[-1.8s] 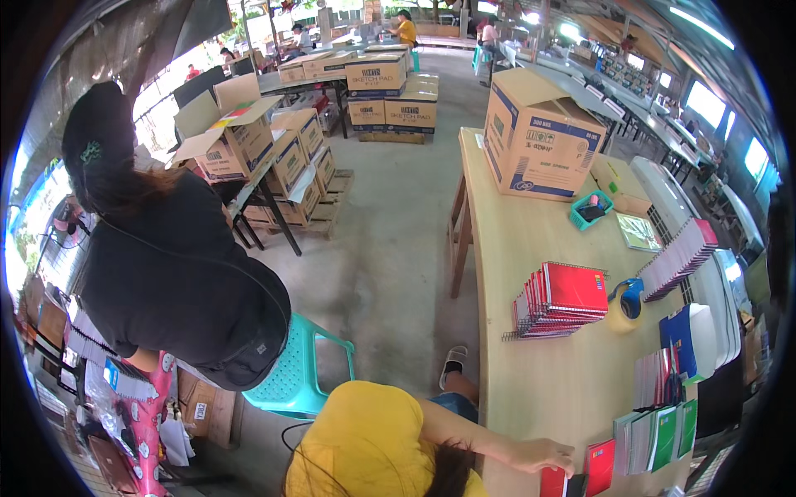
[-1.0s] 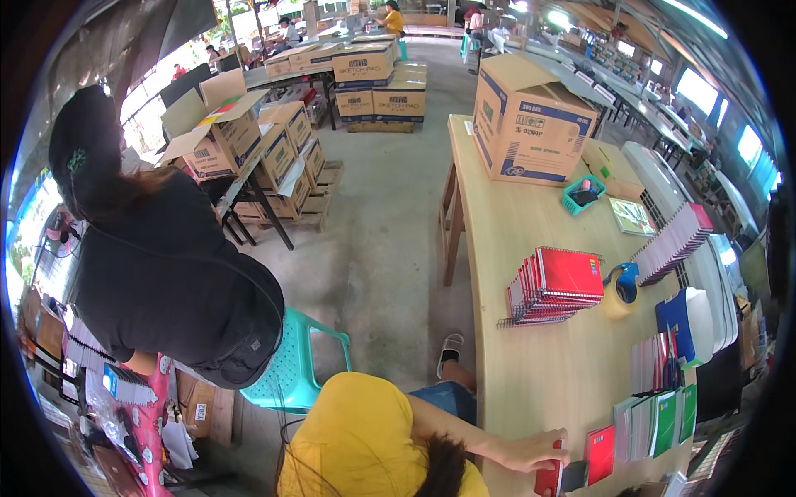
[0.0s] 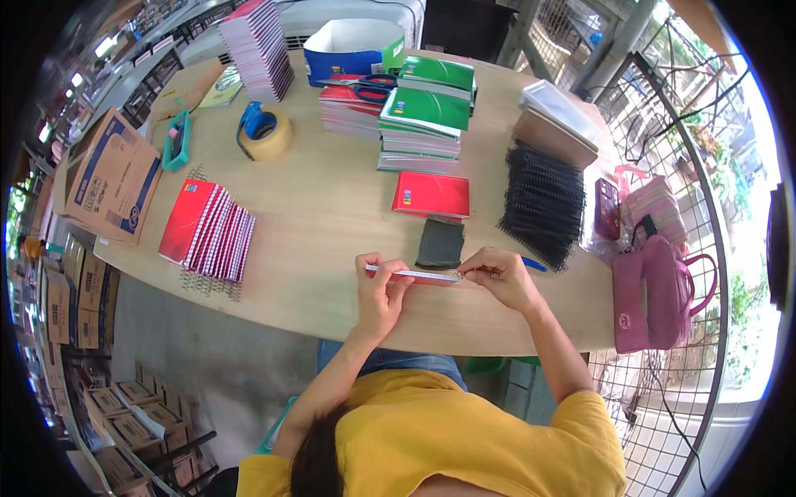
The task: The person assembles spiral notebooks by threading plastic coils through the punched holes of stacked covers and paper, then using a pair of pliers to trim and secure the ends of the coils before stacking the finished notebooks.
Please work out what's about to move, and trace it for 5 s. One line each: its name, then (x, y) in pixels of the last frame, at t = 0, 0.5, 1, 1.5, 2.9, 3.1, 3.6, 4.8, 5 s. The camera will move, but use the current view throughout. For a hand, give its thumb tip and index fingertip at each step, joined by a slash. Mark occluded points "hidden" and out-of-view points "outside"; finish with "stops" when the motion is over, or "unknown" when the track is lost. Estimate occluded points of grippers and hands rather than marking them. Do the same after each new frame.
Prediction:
red notebook: (413, 276) (411, 271) (413, 272) (415, 273) (428, 279) (422, 284) (430, 286) (424, 294) (423, 296)
black spiral coil: (479, 275) (479, 274) (471, 276) (460, 273) (469, 287) (450, 298) (446, 280) stops
dark rubber pad: (440, 244) (440, 244) (440, 244) (440, 244) (445, 257) (448, 242) (434, 254) (425, 263) (425, 263)
blue-handled pliers: (527, 262) (527, 262) (527, 262) (527, 262) (527, 262) (527, 262) (527, 262) (444, 249) (441, 245)
left hand: (414, 277)/(404, 268) (412, 270)/(401, 262) (413, 272)/(401, 265) (413, 272)/(404, 265) (439, 283)/(408, 257) (415, 274)/(395, 246) (400, 266)/(394, 254) (400, 272)/(377, 224) (400, 273)/(378, 224)
right hand: (467, 275)/(462, 268) (460, 279)/(458, 269) (458, 282)/(457, 265) (447, 284)/(447, 263) (453, 268)/(444, 253) (454, 247)/(449, 238) (435, 255)/(426, 246) (459, 260)/(433, 231) (456, 257)/(429, 233)

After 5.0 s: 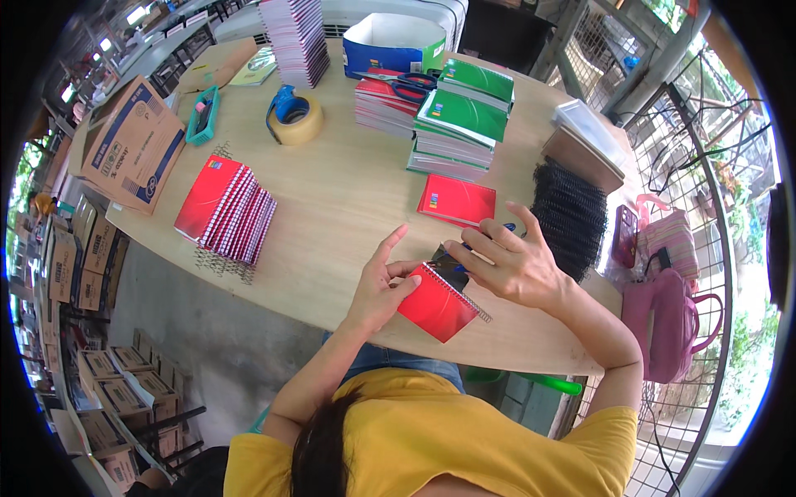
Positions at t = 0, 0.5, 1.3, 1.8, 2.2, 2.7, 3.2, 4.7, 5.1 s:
red notebook: (438, 304) (316, 227) (204, 194) stops
red notebook: (458, 201) (458, 201) (458, 201) (448, 198) (449, 333) (447, 282) (482, 272) (495, 271) (494, 273)
black spiral coil: (458, 292) (322, 212) hidden hidden hidden hidden hidden hidden hidden
black spiral coil: hidden hidden hidden hidden hidden (548, 257) (546, 272) (552, 280) (554, 280)
blue-handled pliers: (469, 258) (509, 250) (511, 284) (548, 280) stops
left hand: (419, 279)/(402, 228) (269, 214)/(268, 191) (184, 200)/(174, 185) (431, 188)/(413, 189) (417, 304)/(408, 293) (433, 278)/(438, 263) (472, 267)/(471, 257) (487, 264)/(485, 253) (485, 269)/(483, 257)
right hand: (478, 271)/(456, 245) (523, 263)/(524, 227) (524, 299)/(534, 275) (531, 270)/(541, 255) (547, 252)/(552, 244) (552, 255)/(548, 242) (537, 274)/(533, 263) (536, 279)/(537, 270) (542, 277)/(543, 269)

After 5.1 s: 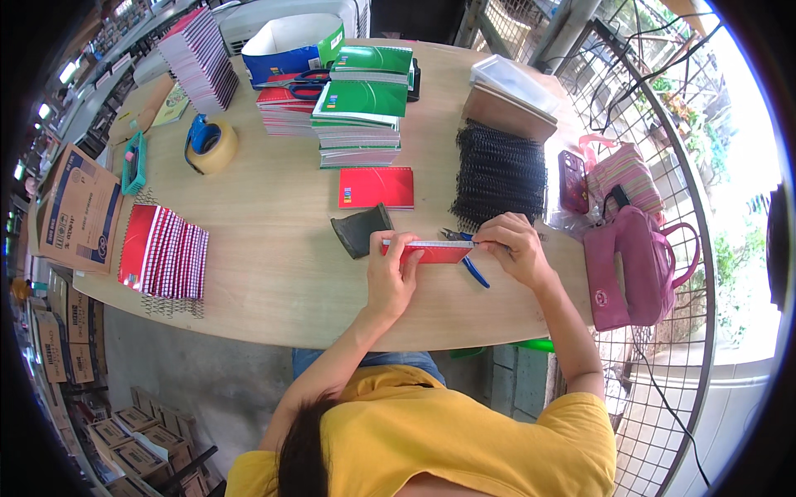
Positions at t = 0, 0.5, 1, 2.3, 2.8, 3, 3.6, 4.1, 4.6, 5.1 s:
red notebook: (428, 252) (427, 253) (428, 254) (361, 278) (354, 275) (364, 272) (387, 274) (393, 281) (391, 277) (388, 288)
black spiral coil: (496, 246) (491, 250) (494, 251) (437, 281) (430, 300) (428, 288) (416, 285) (408, 276) (403, 262) (406, 275)
dark rubber pad: (362, 231) (362, 231) (362, 231) (356, 231) (410, 258) (407, 253) (404, 240) (386, 242) stops
blue-handled pliers: (466, 246) (466, 246) (466, 246) (466, 246) (466, 246) (466, 246) (466, 246) (466, 246) (451, 254) (430, 226)
left hand: (420, 250)/(414, 238) (418, 251)/(413, 240) (419, 255)/(415, 244) (355, 280)/(348, 271) (378, 283)/(347, 265) (382, 279)/(349, 257) (390, 270)/(363, 245) (364, 266)/(356, 254) (361, 268)/(360, 235) (364, 271)/(339, 217)
right hand: (483, 245)/(480, 237) (475, 255)/(476, 246) (470, 263)/(470, 243) (362, 242)/(379, 198) (422, 259)/(401, 256) (421, 256)/(399, 250) (413, 246)/(406, 226) (403, 243)/(388, 229) (466, 272)/(473, 241) (461, 237)/(452, 203)

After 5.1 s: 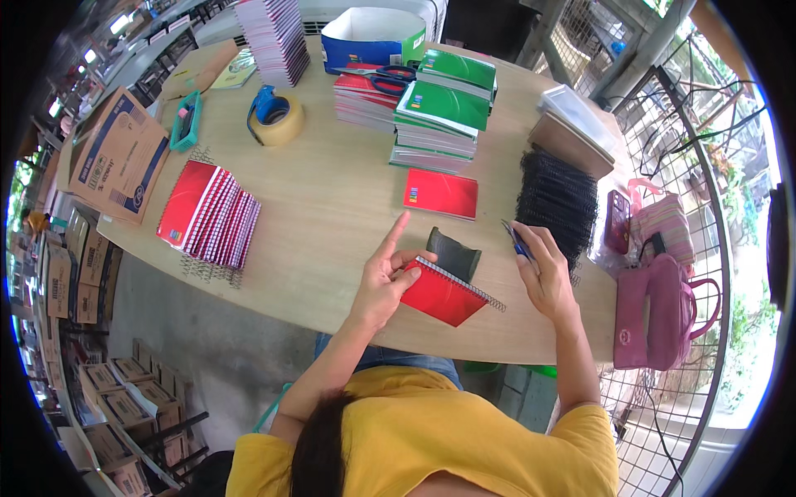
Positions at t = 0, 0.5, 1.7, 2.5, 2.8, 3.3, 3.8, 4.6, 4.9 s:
red notebook: (443, 293) (438, 294) (180, 189) (189, 199) stops
red notebook: (440, 194) (440, 194) (440, 194) (440, 194) (433, 192) (411, 264) (423, 272) (432, 281) (432, 282)
black spiral coil: (461, 283) (457, 282) (184, 183) hidden hidden hidden hidden hidden hidden
black spiral coil: hidden hidden hidden hidden hidden hidden (541, 244) (501, 289) (494, 291)
blue-handled pliers: (520, 244) (472, 262) (506, 251) (532, 286) stops
left hand: (422, 273)/(405, 215) (421, 270)/(393, 214) (181, 137)/(189, 134) (381, 191)/(371, 187) (410, 189)/(393, 188) (368, 264)/(378, 240) (386, 267)/(400, 253) (422, 278)/(416, 268) (424, 279)/(416, 268)
right hand: (519, 257)/(518, 224) (478, 266)/(470, 232) (516, 253)/(514, 227) (466, 292)/(472, 250) (503, 260)/(510, 235) (533, 253)/(536, 250) (546, 235)/(548, 227) (490, 293)/(481, 281) (479, 294)/(477, 280)

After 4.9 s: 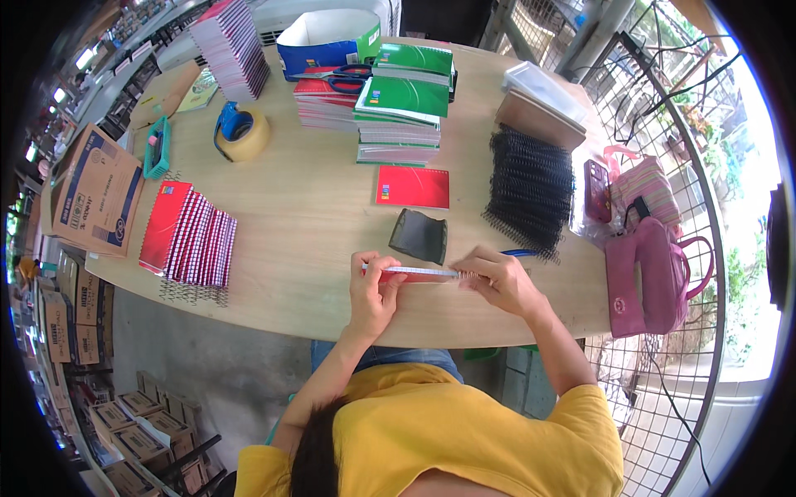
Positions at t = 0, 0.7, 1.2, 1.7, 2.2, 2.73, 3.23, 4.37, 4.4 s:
black spiral coil: (476, 276) (474, 280) (471, 284) (468, 287) (465, 286) (450, 263) (452, 268) (458, 279) (461, 278)
dark rubber pad: (419, 236) (419, 236) (452, 255) (458, 267) (433, 255) (450, 220) (450, 220) (436, 252) (436, 249)
left hand: (404, 273)/(395, 263) (400, 276)/(385, 264) (416, 276)/(381, 258) (420, 275)/(387, 254) (420, 276)/(385, 254) (418, 268)/(395, 255) stops
right hand: (461, 281)/(458, 267) (453, 258)/(428, 226) (451, 275)/(451, 259) (473, 270)/(454, 268) (434, 255)/(446, 249) (446, 268)/(444, 255) (443, 272)/(433, 249) (449, 265)/(432, 254) (450, 262)/(432, 253)

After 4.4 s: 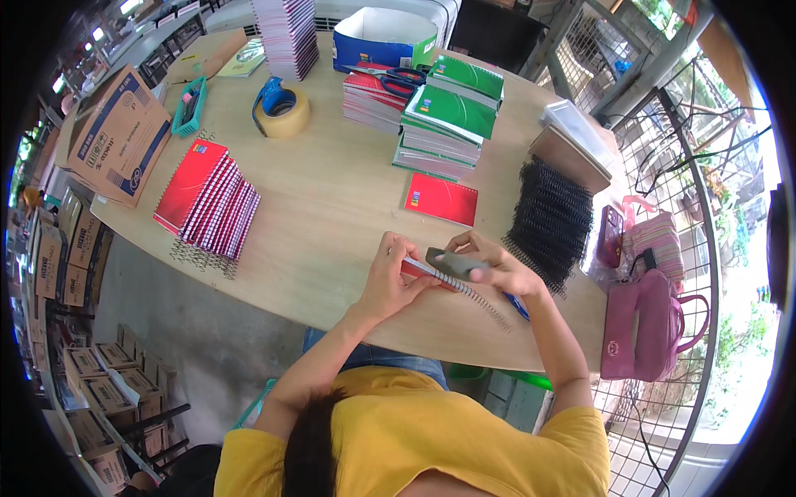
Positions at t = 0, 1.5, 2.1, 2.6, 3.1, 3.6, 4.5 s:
red notebook: (425, 273) (424, 282) (423, 288) (421, 297) (416, 297) (213, 147) (177, 183)
black spiral coil: (474, 296) (443, 273) (443, 271) (442, 282) (437, 282) (188, 129) (186, 161)
dark rubber pad: (455, 263) (432, 260) stops
blue-handled pliers: (516, 303) (511, 292) (465, 255) (446, 262) (449, 248) (540, 224) (486, 283)
left hand: (434, 277)/(414, 255) (400, 264)/(407, 231) (403, 262)/(384, 206) (406, 267)/(383, 208) (403, 266)/(381, 206) (179, 182)/(166, 158) (136, 207)/(172, 163)
right hand: (468, 278)/(451, 267) (511, 306)/(521, 279) (467, 260)/(460, 226) (461, 267)/(444, 246) (454, 258)/(440, 242) (539, 234)/(537, 208) (231, 126)/(236, 116)

